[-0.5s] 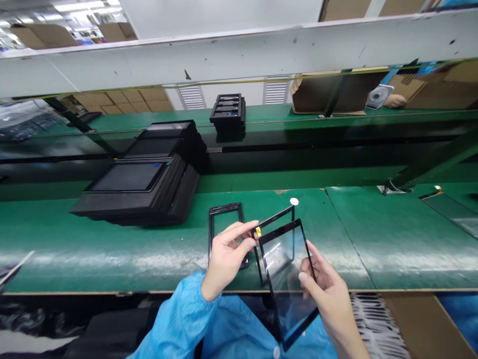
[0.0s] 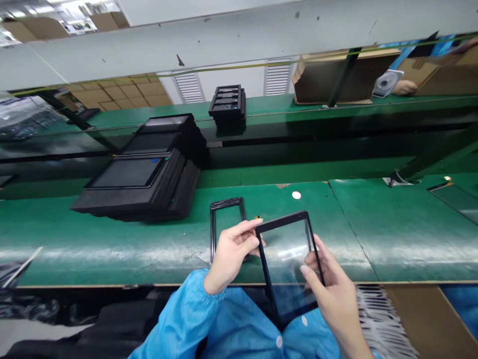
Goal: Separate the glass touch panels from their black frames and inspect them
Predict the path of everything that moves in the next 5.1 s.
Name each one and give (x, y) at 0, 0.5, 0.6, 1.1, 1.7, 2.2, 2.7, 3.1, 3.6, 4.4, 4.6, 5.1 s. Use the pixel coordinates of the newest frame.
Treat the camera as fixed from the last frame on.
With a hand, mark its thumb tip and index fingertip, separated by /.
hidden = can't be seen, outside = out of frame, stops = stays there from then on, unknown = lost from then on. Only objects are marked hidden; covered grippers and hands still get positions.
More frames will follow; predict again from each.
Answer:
black-bordered glass touch panel: (291, 267) (291, 268) (291, 267) (286, 281) (287, 284) (279, 268) (276, 272) (282, 273) (273, 280) (285, 280) (281, 269) (287, 278)
black plastic frame: (288, 265) (290, 267) (290, 266) (286, 281) (287, 284) (279, 268) (276, 272) (282, 273) (272, 280) (285, 280) (281, 269) (286, 278)
left hand: (261, 238)/(261, 222) (263, 235)/(261, 219) (263, 236)/(262, 219) (269, 249)/(269, 233) (271, 256)/(276, 238) (259, 241)/(255, 228) (257, 245)/(251, 231) (282, 248)/(289, 241) (281, 245)/(289, 239) (279, 260)/(288, 237) (267, 240)/(264, 228) (281, 250)/(292, 239)
right hand: (305, 263)/(314, 239) (302, 262)/(311, 237) (302, 262)/(311, 237) (320, 242)/(309, 231) (305, 245)/(298, 240) (336, 245)/(322, 253) (343, 250)/(326, 256) (323, 256)/(316, 249) (315, 248)/(297, 240) (315, 242)/(304, 238) (340, 243)/(319, 239) (327, 255)/(320, 252)

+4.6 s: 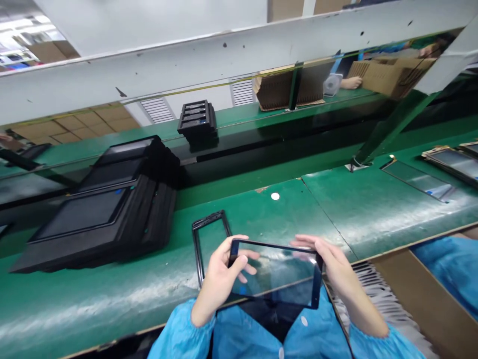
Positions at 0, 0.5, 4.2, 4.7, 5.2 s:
black-bordered glass touch panel: (275, 274) (279, 281) (76, 219) stops
black plastic frame: (275, 274) (279, 281) (76, 221) stops
left hand: (248, 251)/(246, 238) (262, 257)/(271, 244) (35, 239)/(24, 239) (8, 302)/outside unknown
right hand: (314, 236)/(299, 236) (304, 252)/(300, 250) unknown

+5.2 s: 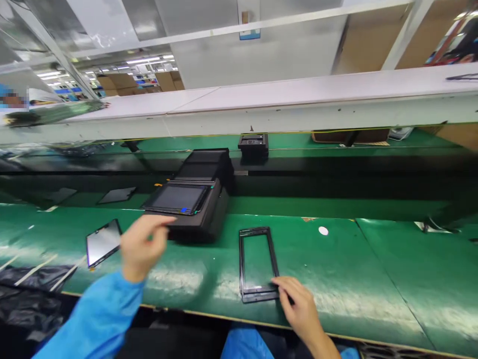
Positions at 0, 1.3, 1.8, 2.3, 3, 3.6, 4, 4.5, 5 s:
black-bordered glass touch panel: hidden outside outside outside (362, 296) (345, 301) (341, 299) (334, 282) (331, 281)
black plastic frame: (258, 261) (244, 251) (263, 251) (285, 251) (312, 269) (304, 261) (306, 265) (315, 285) (321, 293)
right hand: (282, 292)/(270, 286) (300, 267)/(300, 258) (427, 239)/(436, 234) (450, 294)/(457, 279) (377, 292)/(372, 269) (357, 289)/(350, 266) (353, 291)/(346, 266) (346, 291)/(349, 270) (343, 291)/(346, 268)

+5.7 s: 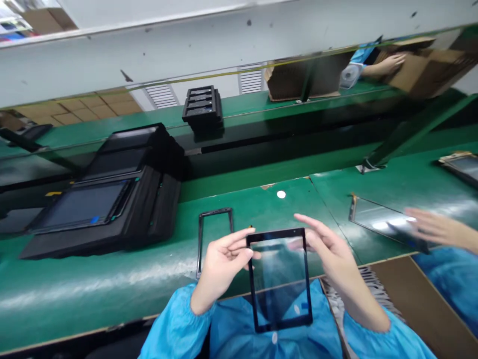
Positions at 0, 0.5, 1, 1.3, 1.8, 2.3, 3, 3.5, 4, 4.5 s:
black-bordered glass touch panel: (279, 279) (287, 284) (280, 263) (281, 264) (280, 265) (283, 271) (287, 288) (303, 292) (290, 266) (289, 277)
black plastic frame: (279, 279) (283, 284) (277, 263) (277, 265) (277, 265) (281, 270) (284, 288) (300, 291) (288, 266) (288, 277)
left hand: (255, 248)/(255, 230) (258, 252)/(260, 235) (254, 238)/(252, 227) (253, 241)/(247, 229) (248, 242)/(245, 229) (277, 248)/(283, 248) (279, 248)/(279, 237) (284, 276)/(291, 238) (262, 244)/(254, 232) (277, 250)/(281, 244)
right hand: (305, 233)/(296, 218) (312, 237)/(302, 236) (322, 237)/(310, 248) (325, 236)/(315, 255) (330, 240)/(315, 239) (317, 252)/(311, 244) (320, 242)/(305, 250) (290, 257)/(284, 262) (330, 243)/(321, 235) (325, 250)/(320, 248)

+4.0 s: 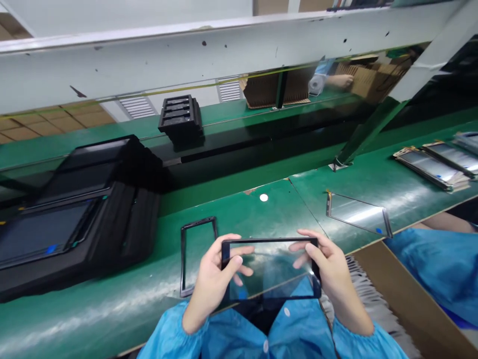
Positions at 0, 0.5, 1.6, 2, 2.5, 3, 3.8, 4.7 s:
black-bordered glass touch panel: (271, 269) (272, 281) (260, 293) (267, 289) (248, 265) (90, 190) (61, 189) (61, 189)
black plastic frame: (271, 269) (272, 281) (260, 293) (267, 289) (248, 265) (89, 190) (61, 190) (61, 190)
black-bordered glass touch panel: (358, 214) (358, 214) (358, 214) (358, 214) (358, 214) (358, 214) (358, 214) (313, 244)
left hand: (242, 251)/(236, 240) (257, 255)/(261, 248) (210, 279)/(218, 260) (228, 274)/(235, 253) (260, 287)/(256, 255) (23, 179)/(9, 175) (162, 228)/(169, 223) (178, 227)/(177, 218)
right hand: (305, 241)/(299, 234) (301, 249)/(298, 247) (293, 249)/(292, 247) (289, 253)/(287, 249) (266, 241)/(268, 230) (261, 239)/(255, 236) (324, 215)/(321, 207) unknown

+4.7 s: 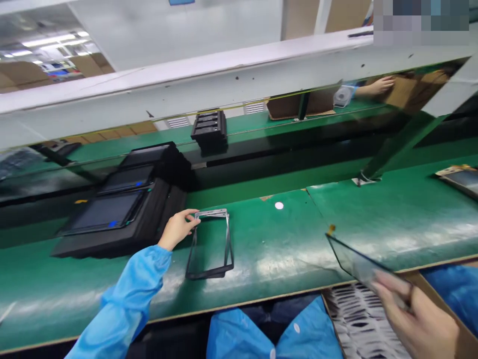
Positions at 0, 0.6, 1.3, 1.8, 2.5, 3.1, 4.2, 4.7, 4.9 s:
black-bordered glass touch panel: (318, 257) (276, 272) (264, 278) (266, 281) (267, 284) (268, 274) (261, 270) (265, 277) (266, 278)
black plastic frame: (208, 244) (240, 246) (257, 252) (263, 261) (263, 258) (267, 263) (274, 274) (275, 290) (273, 291)
left hand: (199, 222)/(199, 214) (219, 224)/(220, 213) (240, 245)/(244, 229) (243, 244)/(245, 229) (242, 245)/(244, 229) (246, 251)/(248, 235) (247, 245)/(248, 230) (250, 259)/(253, 244) (250, 259)/(252, 246)

